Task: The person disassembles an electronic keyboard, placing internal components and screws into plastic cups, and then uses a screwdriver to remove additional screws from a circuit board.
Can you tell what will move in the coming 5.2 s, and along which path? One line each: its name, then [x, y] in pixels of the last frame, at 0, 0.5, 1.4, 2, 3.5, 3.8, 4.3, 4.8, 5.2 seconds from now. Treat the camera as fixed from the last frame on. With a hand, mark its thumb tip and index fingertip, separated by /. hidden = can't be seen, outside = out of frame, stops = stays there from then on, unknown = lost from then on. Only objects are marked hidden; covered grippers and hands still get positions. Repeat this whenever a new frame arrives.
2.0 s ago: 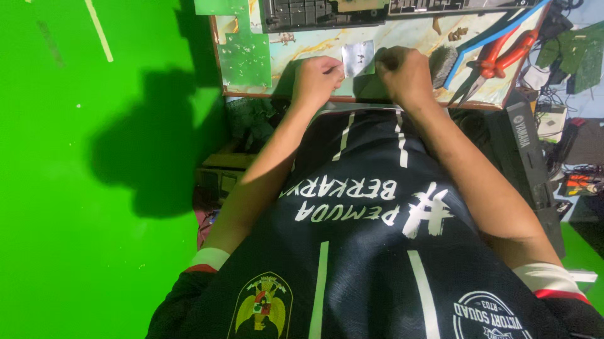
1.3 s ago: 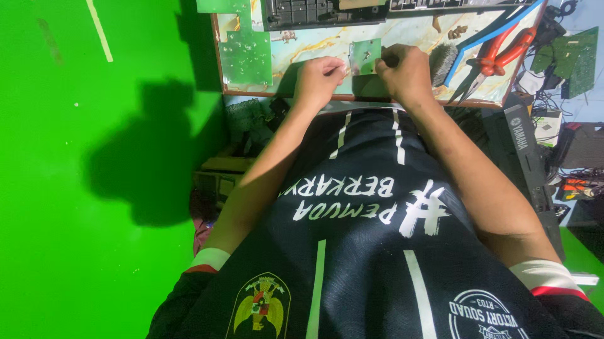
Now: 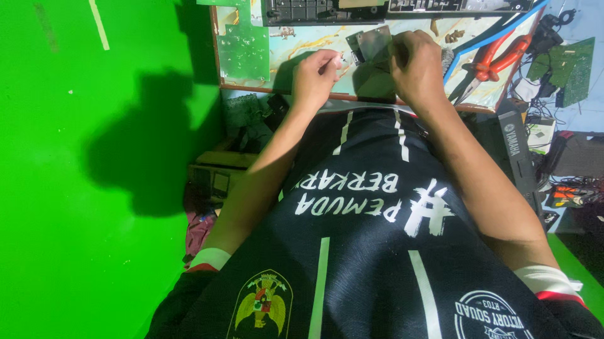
square reflective silver sheet: [370, 45] [377, 41] [387, 50] [392, 50] [325, 54] hidden hidden hidden hidden
small black printed film: [347, 64] [347, 64] [347, 64] [347, 64] [347, 64] [347, 64] [380, 48] [384, 49] [391, 48]
left hand: [335, 60]/[337, 56] [362, 59]/[366, 57] [376, 57]/[371, 59] [378, 59]/[380, 52] [335, 65]/[326, 49] [366, 63]/[361, 39] [365, 54]/[366, 35] [365, 57]/[364, 44] [370, 51]/[366, 44]
right hand: [395, 55]/[397, 45] [394, 45]/[393, 53] [395, 56]/[406, 73] [397, 57]/[405, 72] [396, 68]/[399, 46] [389, 67]/[396, 49] [394, 69]/[408, 39] [395, 66]/[402, 45] [404, 63]/[405, 38]

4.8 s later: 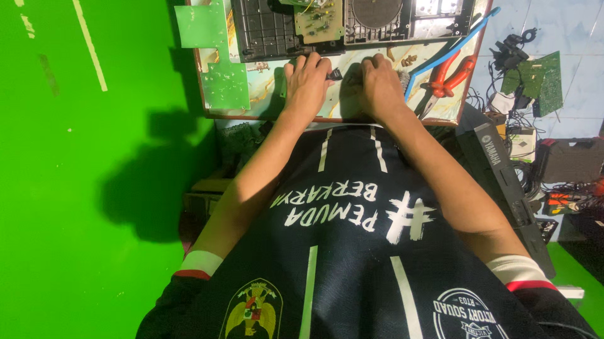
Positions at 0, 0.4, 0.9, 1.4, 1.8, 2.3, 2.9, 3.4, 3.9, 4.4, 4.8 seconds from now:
small black printed film: [334, 75] [334, 74] [328, 73] [358, 87] [376, 88] [388, 84] [397, 75] [387, 81] [375, 82] [363, 82] [357, 77]
translucent gray printed film: hidden hidden hidden [357, 77] [357, 77] [364, 78] [372, 81] [373, 86] [366, 64] [357, 68] [356, 71]
left hand: [332, 83]/[329, 72] [334, 77]/[329, 72] [329, 81]/[319, 68] [355, 102]/[352, 85] [350, 92]/[347, 72] [361, 84]/[366, 65] [367, 86]/[370, 74] [374, 93]/[369, 82] [366, 77]/[367, 55] [358, 81]/[357, 61] [344, 74]/[351, 64]
right hand: [361, 89]/[365, 70] [369, 86]/[366, 65] [381, 69]/[377, 60] [371, 93]/[372, 89] [383, 87]/[378, 81] [399, 81]/[392, 73] [398, 75]/[398, 74] [393, 79]/[391, 76] [385, 75]/[385, 72] [373, 75]/[374, 70] [368, 70]/[368, 67]

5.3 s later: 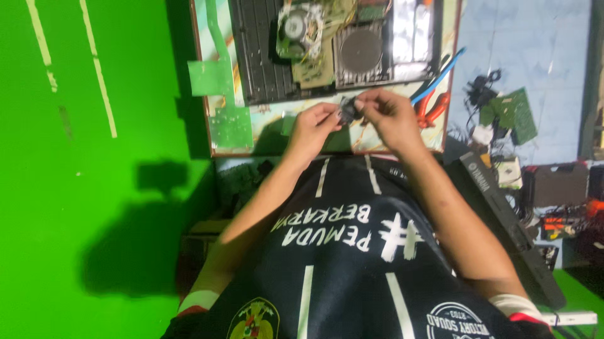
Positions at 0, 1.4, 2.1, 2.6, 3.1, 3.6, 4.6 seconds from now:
small black printed film: [349, 112] [427, 101] [443, 115] [440, 123] [426, 123] [432, 119] [422, 114]
translucent gray printed film: [347, 110] [429, 99] [446, 114] [437, 128] [423, 128] [434, 120] [428, 115]
left hand: [338, 113]/[342, 110] [419, 104]/[420, 102] [430, 113]/[433, 111] [421, 127]/[421, 125] [407, 125]/[409, 124] [419, 121]/[422, 116] [415, 115]/[418, 113]
right hand: [359, 104]/[359, 100] [437, 88]/[440, 86] [451, 103]/[447, 93] [448, 109]/[443, 103] [439, 113]/[430, 110] [439, 115]/[437, 100] [435, 119]/[431, 115]

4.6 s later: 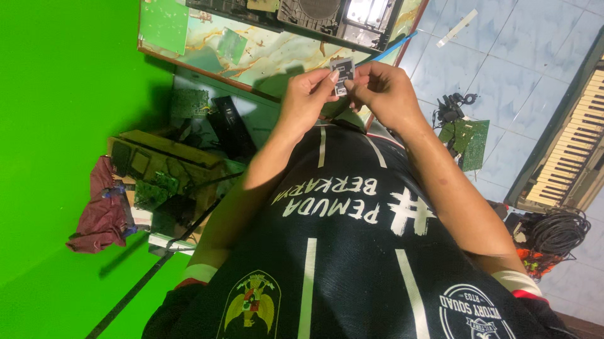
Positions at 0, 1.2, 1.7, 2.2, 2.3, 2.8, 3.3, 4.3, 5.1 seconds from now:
small black printed film: [343, 76] [233, 35] [233, 33] [234, 34] [234, 34] [237, 32] [251, 31] [248, 36] [243, 35]
translucent gray printed film: [343, 76] [233, 35] [233, 33] [234, 34] [234, 34] [237, 32] [252, 29] hidden hidden
translucent white printed film: hidden hidden hidden hidden hidden [264, 39] [247, 32] [248, 35] [243, 34]
left hand: [335, 74]/[343, 76] [229, 35]/[230, 41] [230, 33]/[233, 40] [230, 34]/[234, 40] [231, 35]/[233, 42] [234, 32]/[237, 40] [245, 39]/[252, 41] [238, 34]/[252, 43] [235, 31]/[249, 38]
right hand: [350, 85]/[349, 81] [272, 61]/[278, 35] [274, 59]/[279, 41] [268, 58]/[285, 42] [272, 56]/[285, 40] [266, 49]/[272, 43] [242, 43]/[249, 33] [243, 42]/[253, 22] [247, 45]/[251, 39]

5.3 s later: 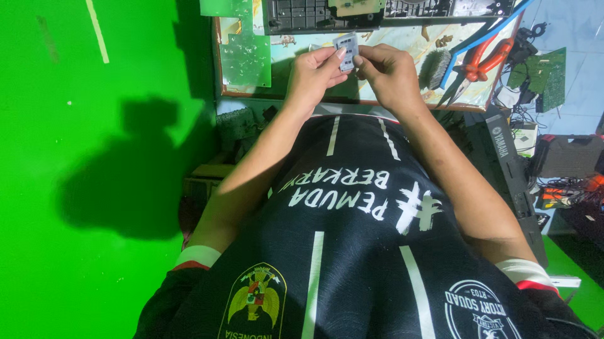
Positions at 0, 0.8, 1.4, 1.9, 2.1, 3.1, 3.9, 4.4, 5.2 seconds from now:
square reflective silver sheet: hidden [321, 54] [318, 56] [317, 58] [319, 61] [323, 66] [330, 59] [338, 55] [370, 45]
small black printed film: [346, 53] [349, 61] [337, 56] [327, 57] [335, 61] [330, 63] [331, 59] [340, 55] [371, 46]
translucent white printed film: [346, 52] [349, 61] [337, 56] [327, 57] [335, 61] [330, 63] [331, 59] [340, 55] [371, 46]
left hand: [341, 52]/[347, 51] [342, 63]/[347, 63] [328, 54]/[331, 50] [316, 65]/[314, 60] [304, 59]/[302, 53] [315, 65]/[308, 63] [325, 56]/[325, 46] [331, 54]/[331, 45] [360, 48]/[360, 33]
right hand: [357, 60]/[356, 52] [357, 65]/[358, 65] [346, 64]/[347, 63] [340, 53]/[339, 56] [346, 60]/[345, 62] [339, 62]/[337, 66] [343, 56]/[343, 55] [351, 52]/[357, 48] [380, 44]/[389, 36]

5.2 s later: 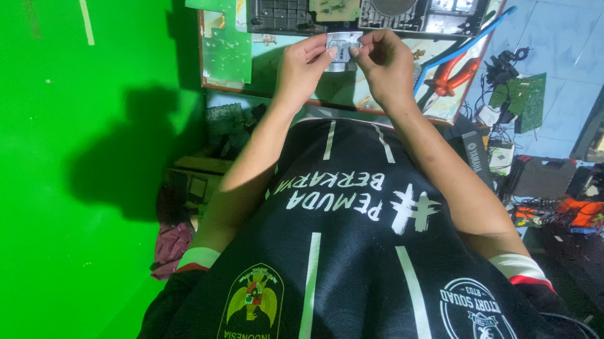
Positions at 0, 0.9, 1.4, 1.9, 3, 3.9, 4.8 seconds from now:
square reflective silver sheet: [343, 51] [466, 52] [464, 50] [477, 61] [462, 54] outside outside
small black printed film: [344, 52] [467, 52] [485, 41] [499, 56] [500, 47] outside outside
translucent white printed film: [344, 52] [467, 52] [485, 41] [499, 56] [500, 47] outside outside
left hand: [334, 53]/[335, 39] [453, 57]/[448, 46] [450, 55]/[438, 48] [468, 74]/[465, 60] [456, 64]/[447, 51] [509, 13]/outside outside
right hand: [352, 51]/[361, 44] [484, 49]/[482, 49] [505, 37]/[503, 33] [528, 49]/[522, 44] [531, 42]/[521, 40] outside outside

